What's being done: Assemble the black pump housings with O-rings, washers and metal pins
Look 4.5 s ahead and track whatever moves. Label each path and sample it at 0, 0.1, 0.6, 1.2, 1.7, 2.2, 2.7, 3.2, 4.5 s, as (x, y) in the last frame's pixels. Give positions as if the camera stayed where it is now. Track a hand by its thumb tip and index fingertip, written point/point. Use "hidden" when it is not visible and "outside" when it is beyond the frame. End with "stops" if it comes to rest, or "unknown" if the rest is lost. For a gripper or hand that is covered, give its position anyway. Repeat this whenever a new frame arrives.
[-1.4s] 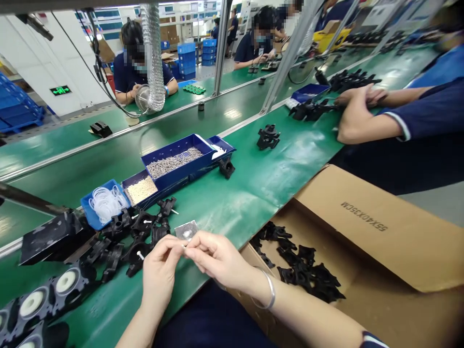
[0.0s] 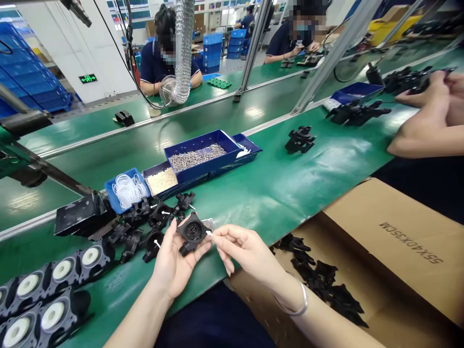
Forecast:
black pump housing cover: (192, 232) (194, 234) (197, 232) (199, 224) (202, 218) (204, 215) (215, 225) (169, 259) (117, 313)
white shaft pin: (210, 233) (205, 235) (201, 235) (200, 232) hidden hidden hidden (184, 266) (137, 315)
small black square tray: (208, 225) (208, 225) (208, 225) (208, 225) (208, 225) (208, 225) (208, 214) (209, 204) (213, 202)
pump base with white rotor: (54, 316) (54, 316) (54, 316) (54, 316) (54, 316) (54, 316) (54, 316) (54, 316) (125, 313)
left hand: (179, 220)/(194, 216) (179, 221)/(192, 215) (188, 227)/(194, 215) (192, 226)/(195, 212) (203, 227)/(200, 209) (217, 234)/(219, 206) (224, 242)/(224, 217) (164, 249)/(178, 231) (143, 319)/(117, 280)
right hand: (213, 237)/(213, 244) (209, 238)/(209, 246) (206, 238)/(215, 255) (211, 243)/(206, 244) (209, 234)/(203, 230) (243, 217)/(238, 224) (242, 223)/(237, 225) (208, 218)/(204, 213) (142, 273)/(141, 277)

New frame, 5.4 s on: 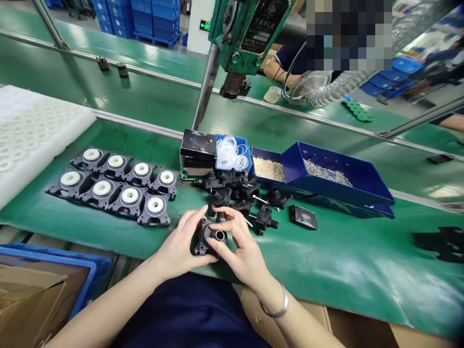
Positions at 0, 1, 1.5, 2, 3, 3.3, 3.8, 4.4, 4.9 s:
black pump housing cover: (218, 235) (215, 235) (204, 184) (205, 122) (270, 202) (306, 230) (324, 230) stops
pump base with white rotor: (204, 243) (202, 244) (203, 196) (204, 133) (269, 216) (308, 241) (314, 241) stops
left hand: (215, 258)/(206, 207) (212, 261)/(211, 216) (205, 208)/(208, 172) (209, 138)/(204, 110) (255, 225)/(278, 185) (302, 251)/(322, 227) (342, 154)/(332, 152) (348, 149)/(343, 152) (323, 209)/(319, 214)
right hand: (211, 239)/(211, 231) (211, 239)/(211, 230) (277, 151)/(291, 104) unknown

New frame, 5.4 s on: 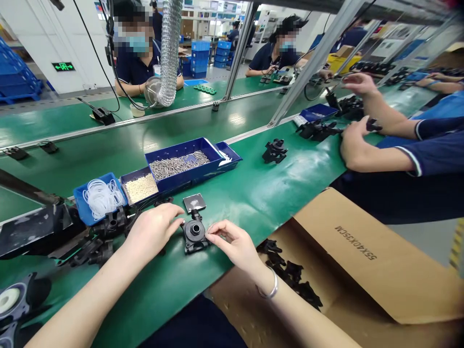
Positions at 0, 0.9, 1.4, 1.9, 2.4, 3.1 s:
left hand: (181, 219)/(183, 216) (171, 174)/(171, 173) (167, 159)/(168, 162) (182, 225)/(182, 220) (187, 245)/(190, 243) (177, 233)/(188, 215)
right hand: (208, 236)/(209, 235) (182, 162)/(183, 163) (202, 207)/(204, 210) (202, 219)/(200, 220) (222, 220)/(215, 219) (200, 259)/(212, 223)

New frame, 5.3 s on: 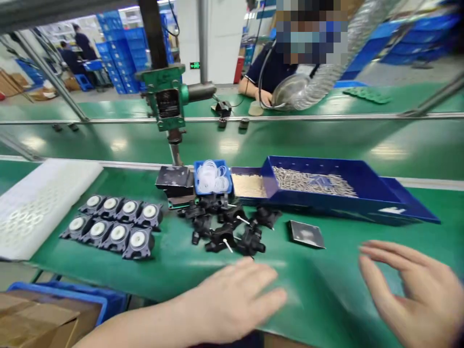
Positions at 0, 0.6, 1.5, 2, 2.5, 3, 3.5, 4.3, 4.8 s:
pump base with white rotor: (138, 241) (163, 260) (185, 256) (185, 256) (185, 256) (185, 256) (185, 256) (193, 273) (196, 276)
black housing cover with pin: (221, 239) (214, 236) (236, 239) (233, 241) (221, 245) (230, 251) (227, 252) (217, 249) (214, 252)
black metal block: (173, 179) (173, 179) (180, 178) (178, 177) (178, 177) (171, 174) (177, 174) (161, 183) (161, 183)
left hand: (262, 300)/(280, 290) (166, 273)/(173, 248) (181, 193)/(179, 163) (186, 159)/(172, 145) (187, 137)/(186, 133) (175, 177)/(180, 160) (176, 190)/(185, 166) (193, 292)/(191, 240) (198, 299)/(189, 243)
right hand: (365, 259)/(364, 255) (206, 228)/(209, 229) (243, 229)/(237, 225) (243, 223)/(230, 226) (225, 231)/(212, 226) (232, 241)/(219, 233) (232, 245)/(220, 236) (214, 240)/(209, 236) (205, 246)/(203, 244)

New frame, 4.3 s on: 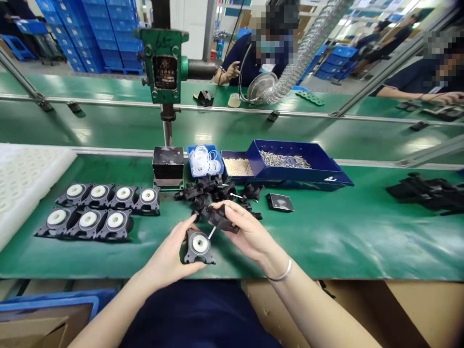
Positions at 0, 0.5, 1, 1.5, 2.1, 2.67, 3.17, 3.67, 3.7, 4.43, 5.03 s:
pump base with white rotor: (199, 246) (202, 248) (202, 249) (195, 253) (194, 254) (195, 252) (160, 156) (163, 149) (164, 149) (170, 162) (246, 224)
black housing cover with pin: (221, 219) (214, 223) (212, 232) (205, 244) (205, 245) (203, 243) (162, 145) (166, 140) (166, 139) (170, 149) (245, 213)
press lever with red knob: hidden hidden hidden hidden hidden hidden outside (220, 99) (229, 94) hidden hidden
left hand: (201, 262)/(195, 216) (207, 267)/(193, 220) (208, 268)/(195, 221) (208, 266)/(196, 222) (207, 273)/(194, 220) (204, 276)/(203, 243) (167, 163)/(160, 141) (166, 157)/(161, 137) (166, 157)/(161, 138) (167, 172)/(162, 147) (230, 234)/(238, 197)
right hand: (223, 209)/(216, 208) (215, 216)/(210, 216) (213, 225)/(209, 221) (203, 251)/(200, 239) (203, 250)/(198, 240) (201, 252)/(201, 224) unknown

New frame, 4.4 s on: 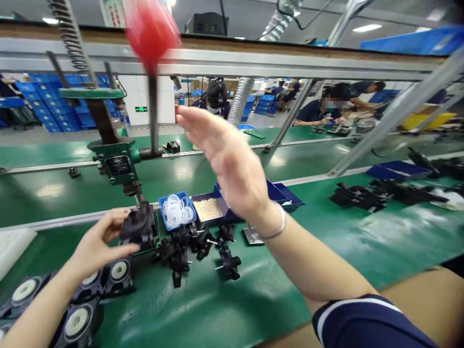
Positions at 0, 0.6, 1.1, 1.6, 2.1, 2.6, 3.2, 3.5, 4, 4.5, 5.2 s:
pump base with white rotor: (139, 237) (225, 289) stops
black housing cover with pin: (139, 222) (223, 275) stops
left hand: (138, 247)/(132, 220) (215, 304)/(212, 257) (243, 193)/(239, 186) (232, 181)/(236, 189) (208, 264)/(198, 272) (199, 281)/(200, 279) (210, 292)/(213, 291) (213, 295)/(217, 293) (240, 195)/(239, 196) (244, 189)/(246, 194) (205, 260)/(217, 257)
right hand: (197, 157)/(179, 137) (232, 193)/(232, 190) (253, 180)/(250, 182) (232, 257)/(231, 260) (241, 249)/(236, 248) (242, 198)/(244, 200) (247, 186)/(244, 184) (246, 187)/(245, 185) (246, 244)/(247, 246) (245, 290)/(236, 287) (256, 284)/(248, 278)

